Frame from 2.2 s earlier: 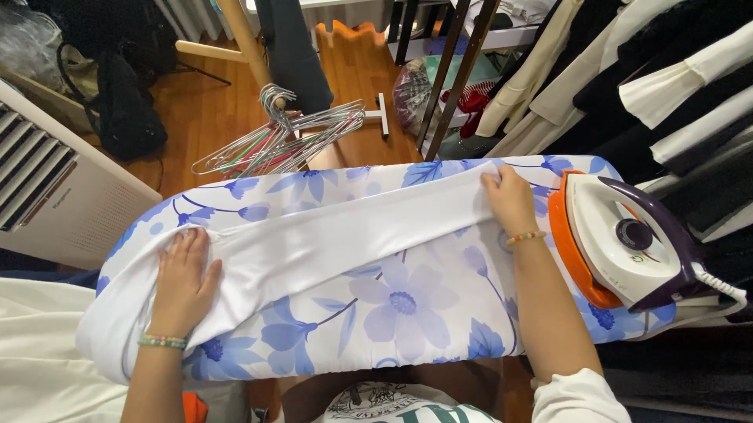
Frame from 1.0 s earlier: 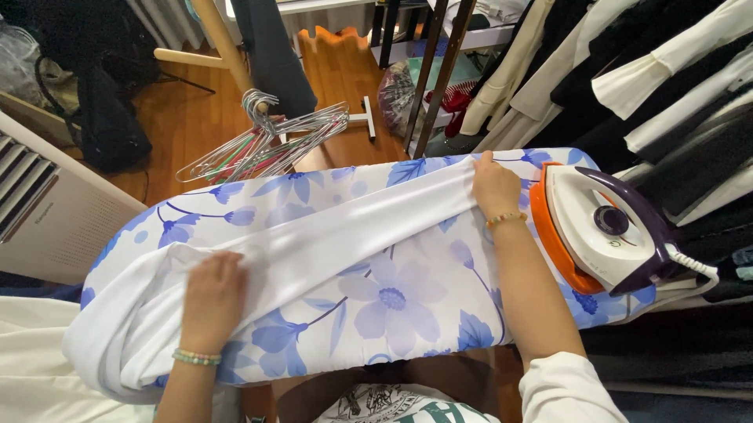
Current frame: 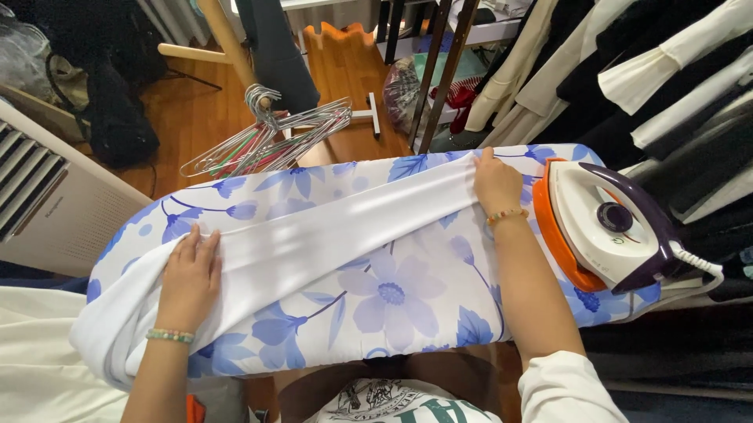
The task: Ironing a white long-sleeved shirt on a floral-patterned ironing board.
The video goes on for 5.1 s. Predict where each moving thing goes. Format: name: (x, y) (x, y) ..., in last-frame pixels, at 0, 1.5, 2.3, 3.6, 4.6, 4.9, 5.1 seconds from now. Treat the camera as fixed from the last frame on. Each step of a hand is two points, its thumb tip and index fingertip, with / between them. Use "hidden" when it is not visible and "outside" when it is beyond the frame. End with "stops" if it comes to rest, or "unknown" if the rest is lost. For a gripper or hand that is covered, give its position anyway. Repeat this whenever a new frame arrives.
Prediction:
left hand: (217, 258)/(215, 232) (231, 254)/(224, 236) (251, 324)/(239, 243) (267, 288)/(245, 242) (251, 284)/(235, 239) (251, 284)/(245, 243) (248, 279)/(245, 243)
right hand: (476, 159)/(486, 165) (475, 158)/(487, 163) (491, 146)/(498, 155) (480, 150)/(489, 153) (277, 281)/(258, 250) (363, 215)/(354, 186) (421, 178)/(422, 150)

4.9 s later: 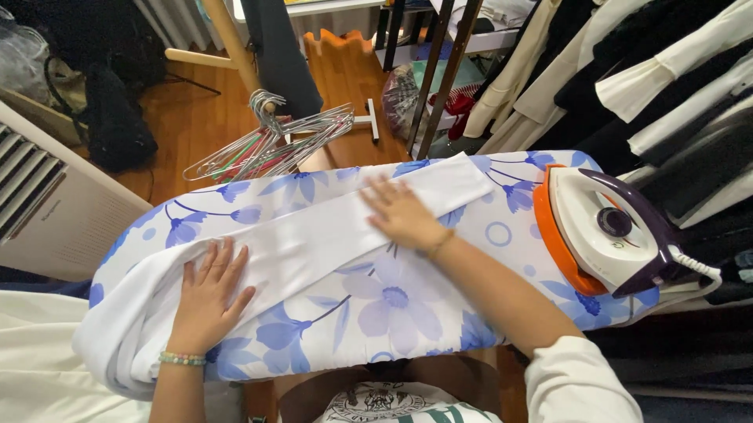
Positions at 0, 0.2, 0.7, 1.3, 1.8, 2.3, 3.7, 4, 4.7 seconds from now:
white long-sleeved shirt: (261, 258) (267, 258) (283, 249) (271, 257) (247, 285) (206, 266) (246, 242) (254, 245) (258, 250)
left hand: (254, 287)/(247, 246) (250, 283)/(248, 246) (299, 290)/(279, 245) (242, 274)/(244, 247) (82, 332)/(69, 325) (59, 177)/(49, 154) (199, 298)/(215, 286) (187, 314)/(193, 282) (236, 210)/(241, 199)
right hand: (365, 219)/(356, 190) (423, 183)/(424, 155) (454, 173)/(475, 177) (482, 146)/(492, 158) (492, 143)/(499, 157) (533, 150)/(533, 164) (524, 162)/(532, 150) (605, 160)/(605, 154) (537, 188)/(539, 179)

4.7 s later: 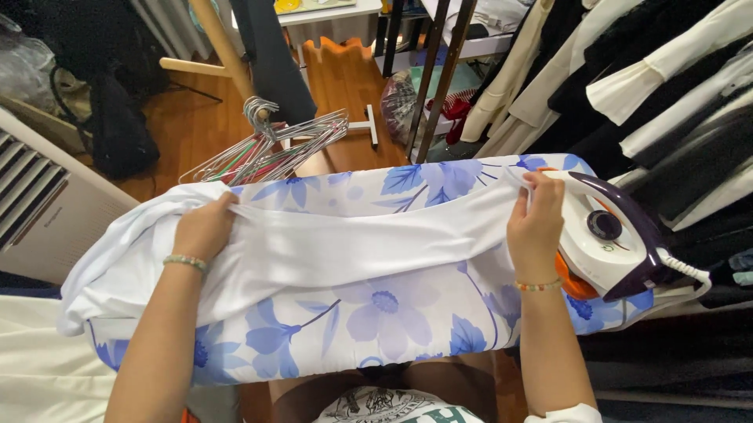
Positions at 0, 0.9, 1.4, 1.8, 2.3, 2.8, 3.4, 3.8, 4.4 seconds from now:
left hand: (231, 214)/(236, 203) (227, 222)/(225, 200) (211, 313)/(221, 264) (211, 306)/(221, 257) (239, 302)/(237, 261) (250, 305)/(244, 262) (243, 212)/(235, 210) (238, 202)/(224, 207) (242, 207)/(228, 208)
right hand: (524, 189)/(525, 180) (404, 257)/(395, 229) (470, 212)/(461, 173) (479, 206)/(468, 173) (454, 216)/(445, 191) (495, 221)/(472, 199) (439, 169)/(454, 180) (445, 164)/(461, 178) (450, 157)/(466, 168)

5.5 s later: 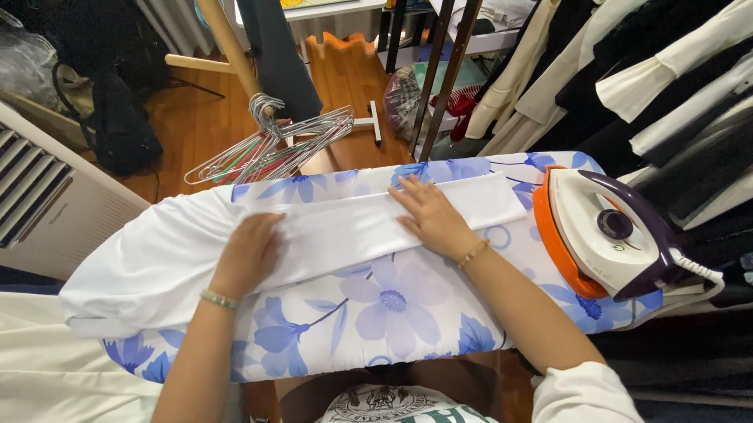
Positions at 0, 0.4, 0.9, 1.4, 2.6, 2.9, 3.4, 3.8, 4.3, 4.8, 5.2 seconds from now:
white long-sleeved shirt: (288, 244) (257, 245) (240, 249) stops
white and purple iron: (608, 231) (608, 231) (608, 231) (567, 205) (353, 219) (371, 210) (379, 213) (406, 213) (427, 233) (467, 226) (499, 231)
left hand: (278, 237)/(284, 216) (264, 283)/(253, 236) (235, 268)/(233, 236) (219, 268)/(215, 238) (216, 269)/(213, 243) stops
right hand: (399, 216)/(388, 189) (434, 207)/(434, 181) (577, 189)/(618, 171) (563, 189)/(599, 193) (338, 217)/(357, 189) (354, 199)/(382, 182) (366, 205)/(392, 186) (396, 205)/(422, 185) (416, 223)/(455, 215) (469, 200)/(496, 199) (505, 206)/(532, 209)

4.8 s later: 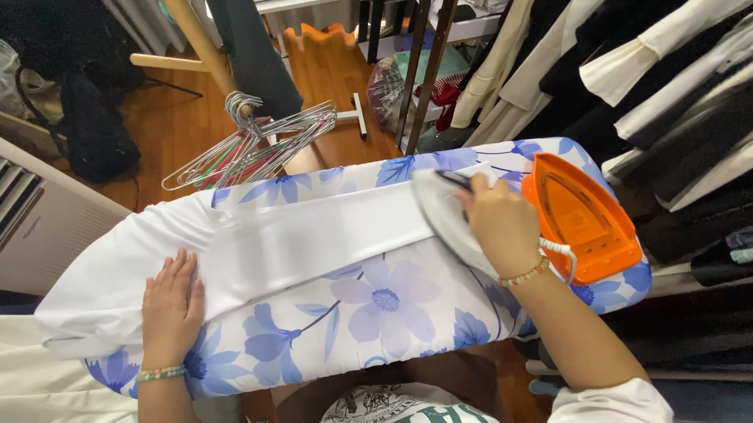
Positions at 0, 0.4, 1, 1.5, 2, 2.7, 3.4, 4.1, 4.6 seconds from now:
white and purple iron: (456, 221) (489, 225) (526, 269) (404, 238) (291, 222) (256, 257) (235, 289) (321, 220) (408, 230)
left hand: (197, 283)/(195, 256) (199, 283)/(195, 255) (199, 284)/(195, 256) (199, 283)/(196, 256) (198, 285)/(194, 259) (162, 286)/(165, 258) (108, 299)/(130, 263) (197, 288)/(165, 258) (274, 292)/(267, 256)
right hand: (457, 194)/(484, 192) (494, 199)/(520, 201) (529, 244)/(559, 254) (408, 233)/(412, 211) (274, 211)/(297, 197) (240, 258)/(262, 229) (209, 306)/(225, 268) (309, 202)/(334, 190) (402, 208)/(431, 206)

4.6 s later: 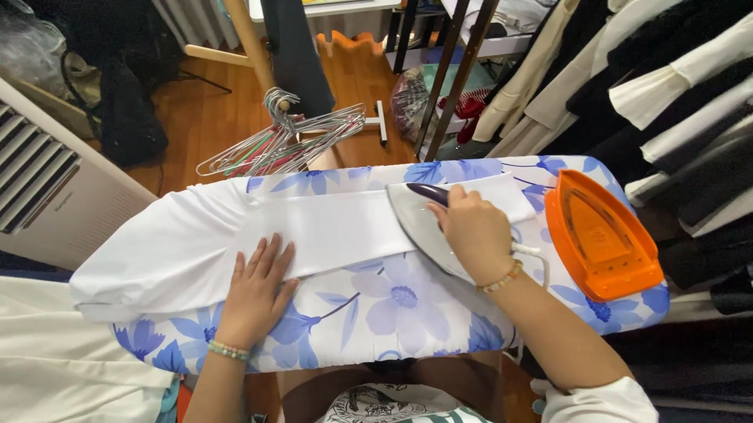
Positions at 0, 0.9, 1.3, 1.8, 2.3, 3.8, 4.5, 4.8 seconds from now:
white long-sleeved shirt: (241, 235) (241, 235) (241, 235) (241, 235) (251, 234) (442, 270) (442, 264) (447, 261)
white and purple iron: (435, 229) (626, 249) (609, 235) (619, 235) stops
left hand: (299, 279)/(294, 244) (297, 286)/(295, 247) (297, 286)/(296, 248) (287, 286)/(295, 249) (275, 286)/(273, 248) (456, 403)/(461, 399) (279, 236)/(274, 224) (306, 200)/(303, 201)
right hand: (429, 209)/(458, 208) (637, 217)/(679, 239) (618, 203)/(655, 220) (454, 250)/(439, 213) (376, 247)/(368, 248) (584, 409)/(563, 379) (389, 365)/(375, 339) (398, 342)/(392, 339)

